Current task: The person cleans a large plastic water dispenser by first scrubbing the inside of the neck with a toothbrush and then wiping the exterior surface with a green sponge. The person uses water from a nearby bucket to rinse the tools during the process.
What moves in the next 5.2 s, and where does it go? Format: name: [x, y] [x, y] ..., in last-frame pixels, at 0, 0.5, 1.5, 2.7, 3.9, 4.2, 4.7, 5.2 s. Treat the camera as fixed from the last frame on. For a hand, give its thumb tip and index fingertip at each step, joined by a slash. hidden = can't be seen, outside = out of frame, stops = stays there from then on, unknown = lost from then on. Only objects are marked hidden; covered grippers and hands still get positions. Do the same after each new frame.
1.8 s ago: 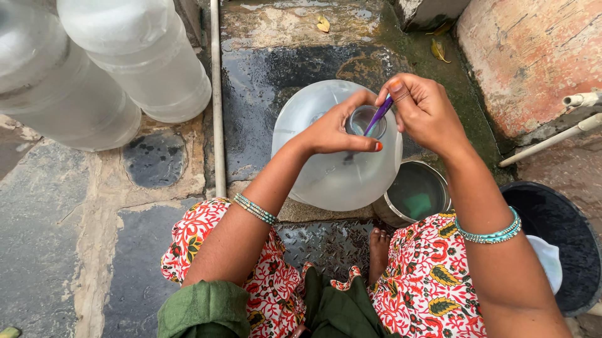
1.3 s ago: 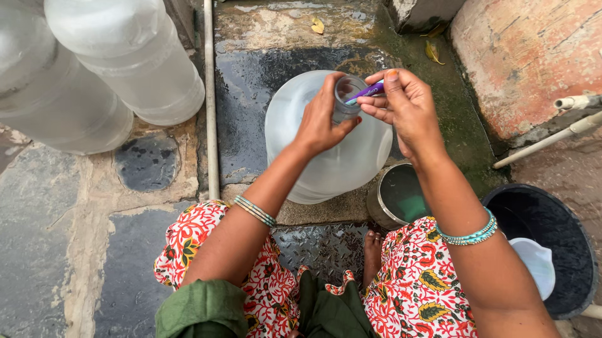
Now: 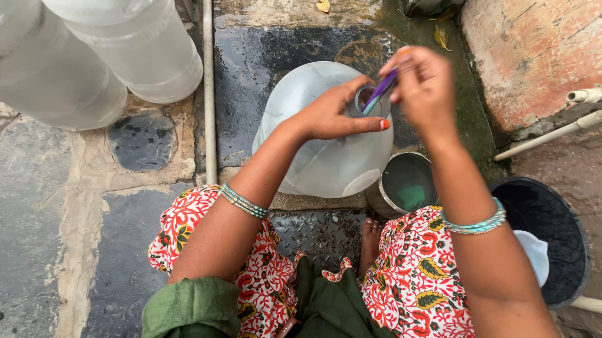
purple and teal toothbrush: [376, 97] [370, 97] [360, 99] [368, 95] [382, 92] [395, 95] [361, 102] [364, 101]
left hand: [382, 129]/[377, 95] [377, 125]/[370, 97] [369, 128]/[371, 79] [378, 129]/[377, 97] [375, 126]/[374, 100] [375, 130]/[374, 105] [371, 128]/[378, 92] [367, 121]/[365, 95]
right hand: [406, 52]/[392, 69] [396, 55]/[385, 69] [373, 62]/[364, 79] [387, 61]/[377, 73] [418, 51]/[405, 63] [438, 51]/[422, 66] [369, 77]/[360, 93] [371, 77]/[361, 93]

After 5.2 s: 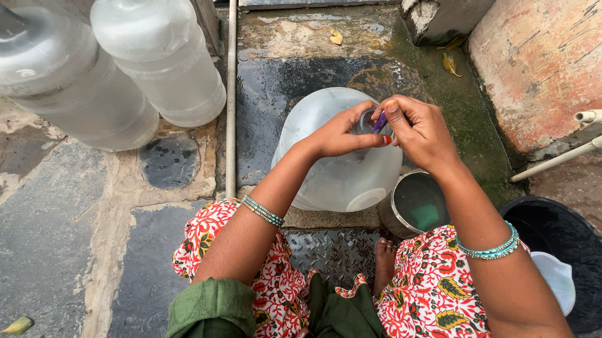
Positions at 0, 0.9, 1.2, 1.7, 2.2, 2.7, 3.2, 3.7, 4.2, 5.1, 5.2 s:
purple and teal toothbrush: [379, 125] [414, 116] [383, 127] [382, 128] [399, 124] [431, 122] [404, 117] [381, 128] [401, 123] [386, 127] [409, 120]
left hand: [382, 143]/[380, 119] [386, 149]/[386, 129] [387, 151]/[387, 129] [387, 152]/[387, 131] [388, 151]/[391, 129] [387, 151]/[389, 131] [383, 145]/[386, 127] stops
right hand: [386, 103]/[377, 118] [457, 81]/[431, 97] [396, 105]/[384, 122] [398, 105]/[386, 123] [426, 99]/[408, 113] [490, 84]/[453, 107] [437, 89]/[416, 104] [390, 107]/[381, 123] [436, 92]/[414, 108] [404, 102]/[391, 119] [446, 92]/[420, 111]

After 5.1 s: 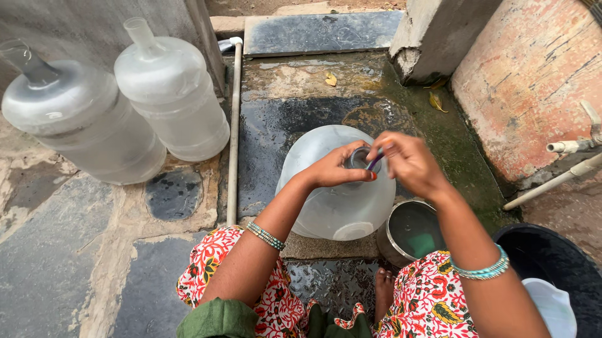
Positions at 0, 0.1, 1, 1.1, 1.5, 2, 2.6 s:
purple and teal toothbrush: [374, 161] [392, 155] [388, 162] [373, 164] [411, 156] [376, 165] [371, 166]
right hand: [388, 140]/[378, 154] [420, 131]/[402, 147] [415, 137]/[398, 155] [383, 143]/[377, 158] [454, 130]/[427, 149] [386, 142]/[379, 156] [370, 146]/[371, 161]

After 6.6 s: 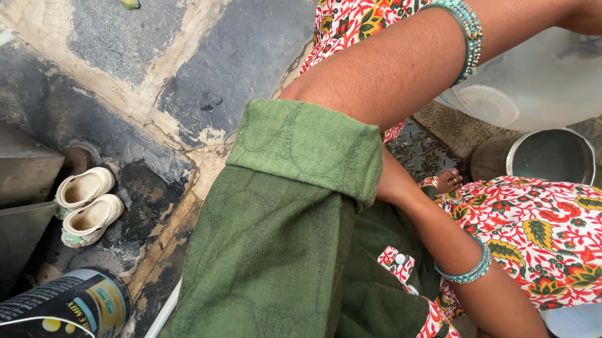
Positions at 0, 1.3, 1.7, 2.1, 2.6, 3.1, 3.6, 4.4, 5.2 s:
large translucent plastic water jug: hidden [562, 37] [579, 26] [578, 35] [589, 33] [597, 27] outside outside outside
right hand: [336, 171]/[340, 131] [327, 195]/[316, 168] [329, 191]/[330, 183] outside outside outside outside outside outside

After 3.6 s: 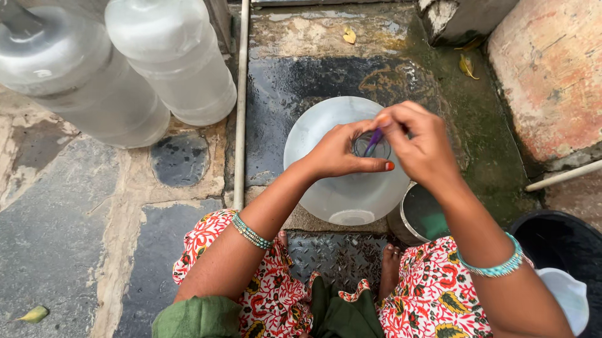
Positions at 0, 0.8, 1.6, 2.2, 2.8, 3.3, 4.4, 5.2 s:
large translucent plastic water jug: [347, 161] [347, 161] [347, 162] [348, 162] [344, 163] [338, 163] [335, 162] [332, 154]
purple and teal toothbrush: [373, 143] [396, 140] [409, 148] [409, 148] [374, 147] [381, 144] [368, 154] [376, 125]
left hand: [387, 169]/[379, 137] [390, 172]/[385, 143] [389, 175]/[385, 146] [388, 177]/[385, 148] [379, 178]/[383, 125] [387, 177]/[390, 145] [375, 179]/[373, 153] [381, 154]/[374, 128]
right hand: [386, 117]/[383, 123] [425, 109]/[417, 121] [453, 127]/[439, 140] [460, 122]/[441, 134] [381, 125]/[377, 132] [397, 116]/[389, 123] [370, 132]/[370, 143] [408, 104]/[388, 114]

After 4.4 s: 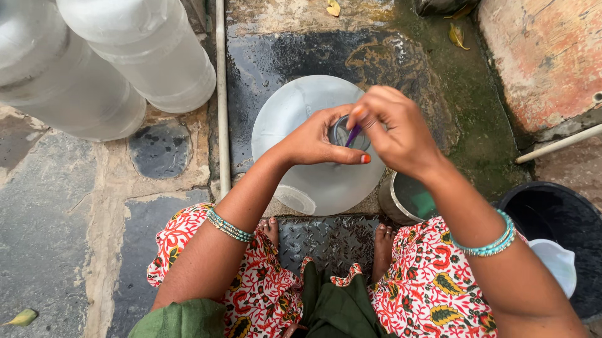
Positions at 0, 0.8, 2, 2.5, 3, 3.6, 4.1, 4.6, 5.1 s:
large translucent plastic water jug: [320, 146] [316, 137] [328, 139] [331, 148] [321, 141] [330, 146] [334, 142] [325, 148] [329, 154]
purple and teal toothbrush: [353, 135] [362, 103] [367, 120] [358, 137] [379, 126] [383, 136] [367, 131] [359, 123] [365, 137]
left hand: [363, 162]/[360, 133] [368, 134]/[361, 106] [349, 154]/[360, 103] [369, 180]/[380, 120] [365, 150]/[363, 120] [373, 165]/[379, 130] [372, 151]/[366, 109] [371, 161]/[365, 119] [376, 169]/[377, 126]
right hand: [354, 111]/[355, 124] [396, 77]/[374, 90] [385, 88]/[374, 109] [364, 113]/[360, 121] [427, 100]/[412, 109] [422, 114]/[415, 114] [375, 108]/[369, 118] [374, 117]/[361, 117] [376, 113]/[372, 122]

